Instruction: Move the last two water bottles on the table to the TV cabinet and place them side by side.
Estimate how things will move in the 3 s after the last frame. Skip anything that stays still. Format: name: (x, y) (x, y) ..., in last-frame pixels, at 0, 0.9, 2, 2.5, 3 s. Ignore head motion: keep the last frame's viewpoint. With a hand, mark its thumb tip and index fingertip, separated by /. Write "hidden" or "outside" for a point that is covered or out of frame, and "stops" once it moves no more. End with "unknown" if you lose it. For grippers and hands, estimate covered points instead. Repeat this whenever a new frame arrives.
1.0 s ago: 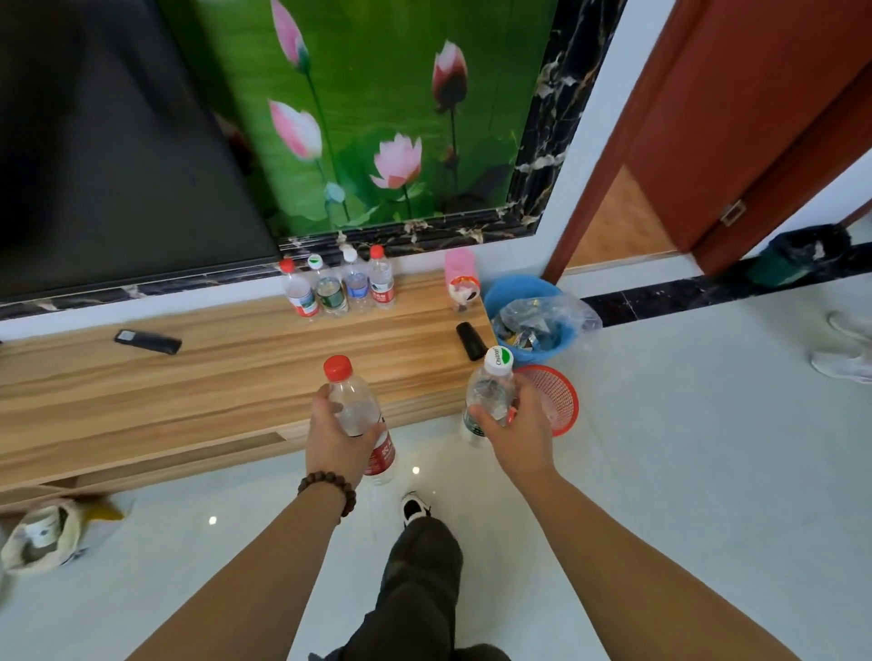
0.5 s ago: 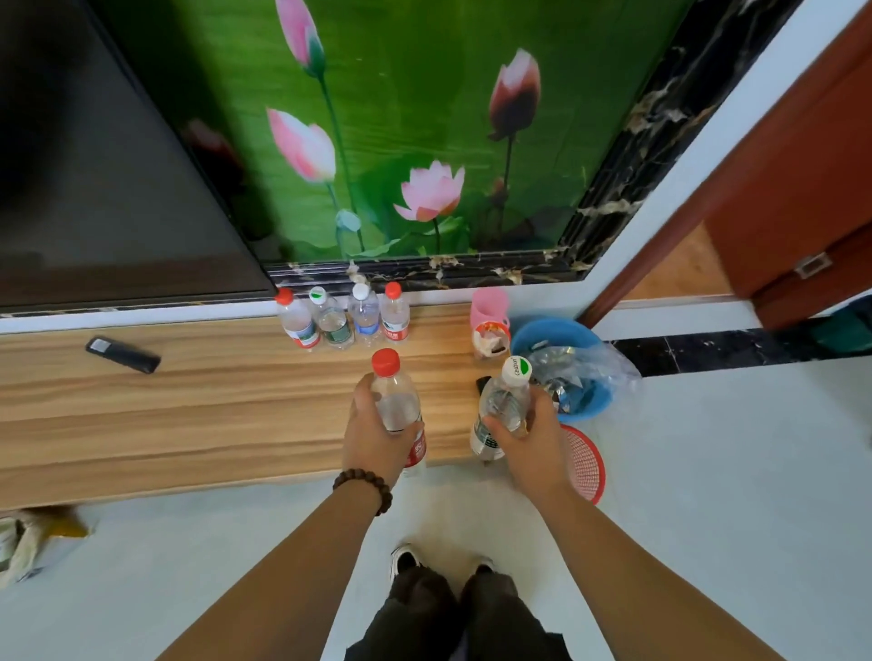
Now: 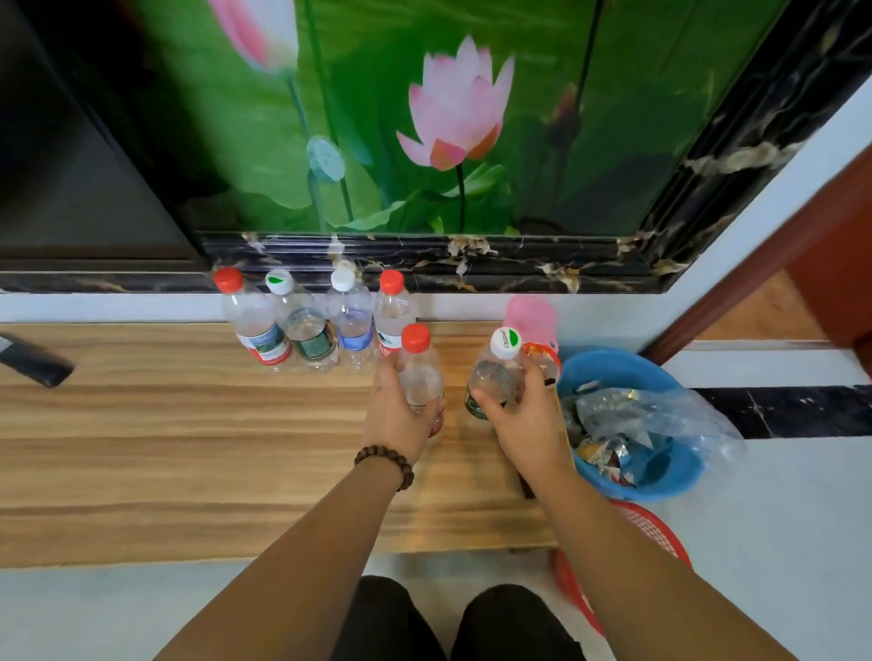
clear water bottle with red cap and red-white label: (420, 377) (430, 371) (442, 327) (442, 313) (442, 315)
clear water bottle with white cap and dark green label: (493, 377) (481, 362) (484, 324) (483, 310) (483, 311)
left hand: (443, 399)/(402, 359) (460, 408)/(407, 368) (453, 370)/(432, 351) (452, 357)/(428, 338) (453, 359)/(429, 347)
right hand: (473, 391)/(505, 354) (465, 380)/(506, 342) (459, 369)/(499, 346) (460, 357)/(490, 333) (458, 357)/(489, 335)

